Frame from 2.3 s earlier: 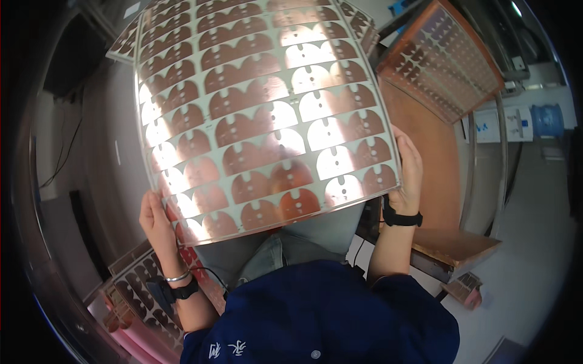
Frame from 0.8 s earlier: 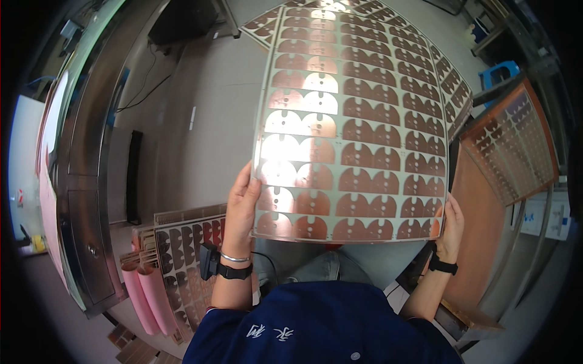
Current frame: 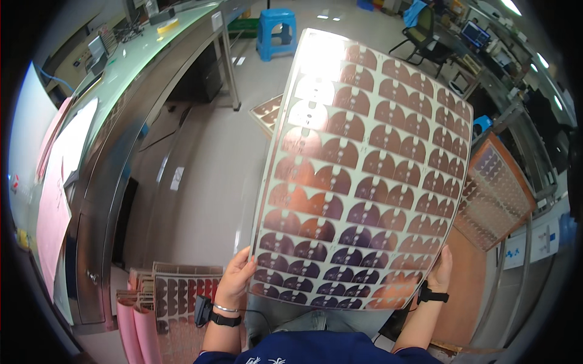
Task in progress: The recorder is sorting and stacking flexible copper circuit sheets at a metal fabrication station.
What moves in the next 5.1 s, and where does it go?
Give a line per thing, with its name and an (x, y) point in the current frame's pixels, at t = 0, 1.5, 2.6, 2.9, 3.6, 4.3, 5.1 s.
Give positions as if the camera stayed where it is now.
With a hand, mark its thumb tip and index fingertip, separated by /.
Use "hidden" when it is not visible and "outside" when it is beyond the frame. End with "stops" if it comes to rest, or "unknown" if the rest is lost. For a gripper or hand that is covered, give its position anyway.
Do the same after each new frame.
copper patterned circuit sheet: (369, 173) (375, 181) (368, 190) (369, 189) (373, 189) (393, 182) (386, 201)
left hand: (254, 263)/(259, 245) (276, 233)/(273, 210) (280, 222)/(281, 201) (279, 222)/(280, 201) (268, 221)/(269, 201) (237, 224)/(254, 217) (226, 223)/(228, 212)
right hand: (447, 245)/(437, 242) (486, 233)/(482, 222) (478, 232)/(474, 224) (479, 231)/(475, 222) (487, 230)/(482, 220) (497, 229)/(486, 215) (495, 192)/(493, 181)

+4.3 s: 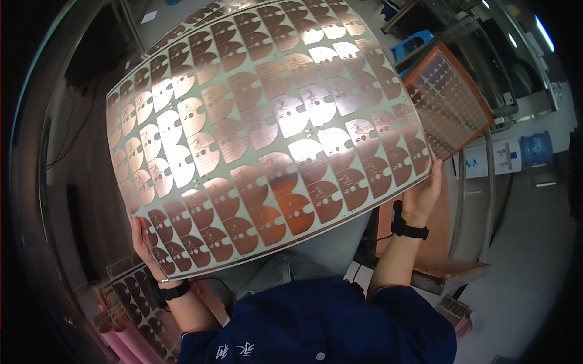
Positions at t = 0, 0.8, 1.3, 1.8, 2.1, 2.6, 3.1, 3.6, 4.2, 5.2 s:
copper patterned circuit sheet: (264, 123) (242, 159) (234, 163) (230, 135) (215, 126) (239, 126) (246, 131) (250, 127) (238, 122) (230, 116)
left hand: (135, 217)/(146, 204) (117, 227)/(117, 215) (101, 191)/(92, 171) (125, 190)/(126, 166) (123, 187)/(125, 163) (139, 207)/(139, 172) (149, 218)/(146, 181) (161, 235)/(148, 194) (163, 235)/(147, 194) (148, 221)/(130, 197)
right hand: (441, 161)/(424, 142) (430, 115)/(427, 99) (463, 109)/(456, 90) (412, 125)/(395, 109) (425, 144)/(409, 126) (420, 141)/(406, 127) (419, 140)/(406, 126) (422, 141)/(414, 137) (424, 141)/(415, 139) (416, 147)/(409, 135)

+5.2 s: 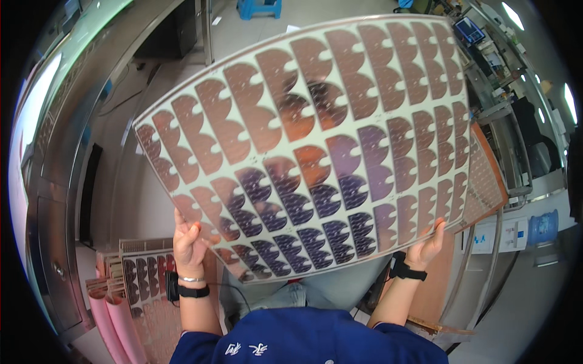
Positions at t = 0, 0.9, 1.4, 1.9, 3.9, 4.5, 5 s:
copper patterned circuit sheet: (319, 164) (348, 154) (406, 122) (472, 227) hidden hidden hidden
copper patterned circuit sheet: (275, 59) (275, 59) (275, 59) (275, 59) (328, 165) (354, 177) (341, 175)
left hand: (197, 226)/(182, 196) (194, 220)/(180, 193) (265, 183)/(250, 149) (309, 197)/(313, 184) (255, 205)/(250, 189) (221, 204)/(254, 184) (245, 218)/(253, 202)
right hand: (444, 224)/(441, 214) (444, 235)/(444, 212) (380, 241)/(383, 223) (466, 260)/(467, 254) (426, 211)/(421, 202) (433, 206)/(426, 193) (455, 220)/(451, 207)

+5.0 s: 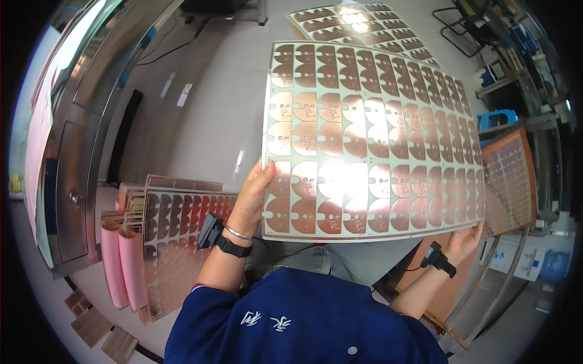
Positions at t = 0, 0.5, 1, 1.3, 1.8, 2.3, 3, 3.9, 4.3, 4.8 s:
copper patterned circuit sheet: (378, 136) (359, 136) (365, 136) (370, 141) (390, 147) (420, 151) (419, 132) (403, 123) (411, 144) (424, 155)
left hand: (273, 160)/(285, 148) (252, 151)/(279, 153) (255, 160)/(262, 167) (252, 159)/(260, 168) (248, 159)/(255, 171) (250, 158)/(257, 171) (233, 152)/(245, 161) (243, 147)/(255, 160) (251, 147)/(259, 153) (267, 110)/(271, 105)
right hand: (482, 220)/(480, 205) (459, 217)/(457, 211) (464, 225)/(459, 216) (470, 229)/(463, 219) (478, 234)/(473, 216) (481, 238)/(476, 215) (478, 229)/(473, 214) (481, 214)/(473, 211) (485, 215)/(479, 214) (490, 221)/(482, 218)

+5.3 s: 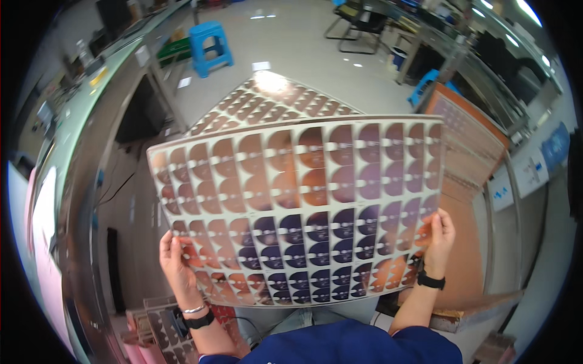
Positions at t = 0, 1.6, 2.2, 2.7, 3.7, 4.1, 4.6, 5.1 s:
copper patterned circuit sheet: (302, 217) (290, 191) (285, 193) (287, 202) (283, 197) (282, 197) (292, 187) (299, 169)
left hand: (175, 238)/(175, 231) (226, 248)/(243, 232) (234, 255)/(242, 243) (222, 252)/(232, 244) (231, 231)/(238, 229) (230, 231)/(236, 227) (237, 250)/(238, 244) (243, 269)/(241, 263)
right hand: (438, 215)/(432, 211) (397, 210)/(391, 198) (414, 216)/(410, 205) (399, 217)/(396, 208) (389, 211)/(386, 202) (394, 209)/(390, 200) (405, 212)/(402, 201) (403, 206)/(401, 200)

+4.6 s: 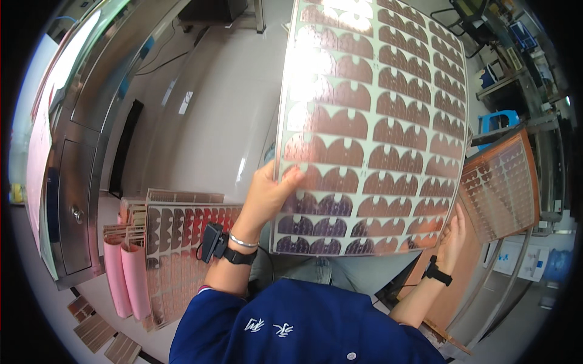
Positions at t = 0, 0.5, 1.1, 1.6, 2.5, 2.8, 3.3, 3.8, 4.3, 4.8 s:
copper patterned circuit sheet: (383, 132) (399, 119) (398, 122) (422, 106) (385, 146) (380, 148) (382, 149) (391, 156) (421, 150) (436, 147)
left hand: (301, 172)/(301, 165) (291, 197)/(288, 188) (281, 190)/(280, 181) (258, 164)/(289, 145) (296, 164)/(300, 149) (284, 156)/(300, 149) (277, 152)/(303, 151) (280, 154)/(294, 151) (271, 146)/(283, 147) (260, 147)/(271, 150)
right hand: (455, 215)/(456, 204) (460, 209)/(461, 202) (461, 216)/(459, 204) (457, 203)/(454, 195) (464, 225)/(462, 215) (460, 226)/(458, 218) (460, 225)/(459, 219) (469, 230)/(471, 219) (477, 232)/(483, 219) (482, 231)/(485, 213)

